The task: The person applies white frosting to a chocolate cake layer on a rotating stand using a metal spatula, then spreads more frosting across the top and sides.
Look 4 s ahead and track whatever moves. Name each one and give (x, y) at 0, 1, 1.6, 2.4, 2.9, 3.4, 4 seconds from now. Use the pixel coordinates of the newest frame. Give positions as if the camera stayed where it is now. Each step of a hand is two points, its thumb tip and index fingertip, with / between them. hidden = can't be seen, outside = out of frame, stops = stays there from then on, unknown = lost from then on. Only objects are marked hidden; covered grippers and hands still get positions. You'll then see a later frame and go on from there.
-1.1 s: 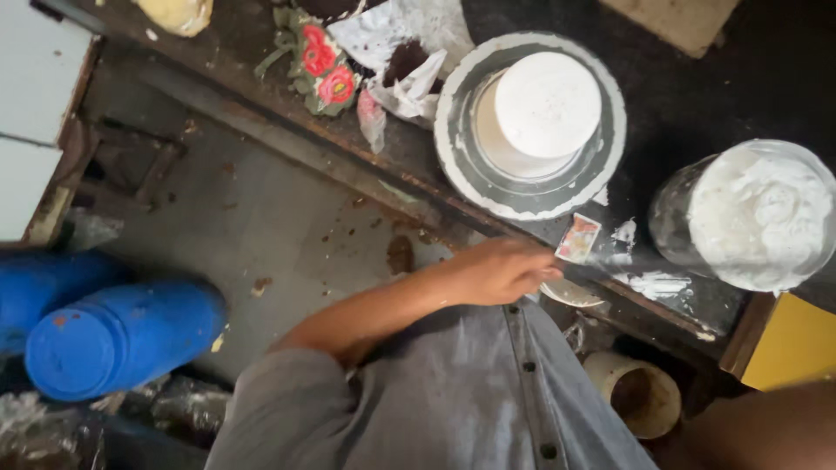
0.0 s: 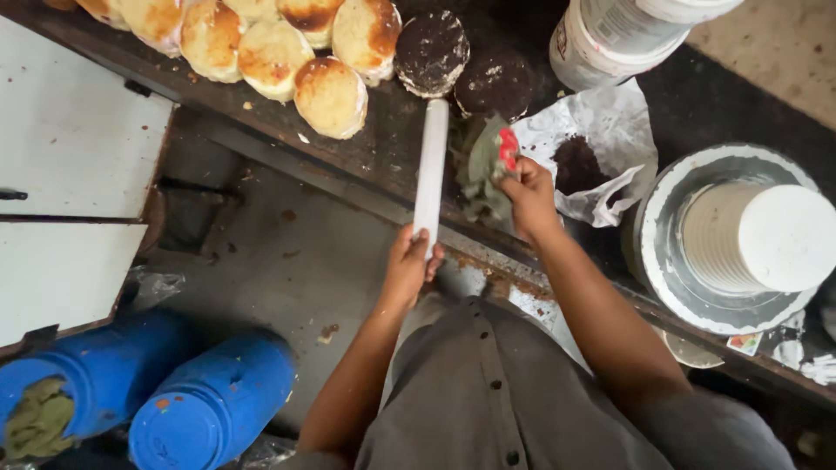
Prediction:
long metal spatula: (430, 176) (411, 180) (624, 185) (675, 227) (513, 182) (467, 185) (501, 144)
green cloth with red flowers: (486, 166) (477, 151) (557, 199) stops
left hand: (427, 233)/(433, 231) (394, 235)/(398, 239) (552, 261)/(573, 231) (594, 274)/(612, 256) (495, 234)/(494, 225) (455, 240)/(453, 228) (476, 186)/(474, 173)
right hand: (492, 189)/(492, 187) (490, 158)/(518, 120) (583, 224)/(627, 198) (615, 273)/(662, 241) (826, 347)/(835, 335) (711, 304)/(711, 284) (523, 240)/(517, 220)

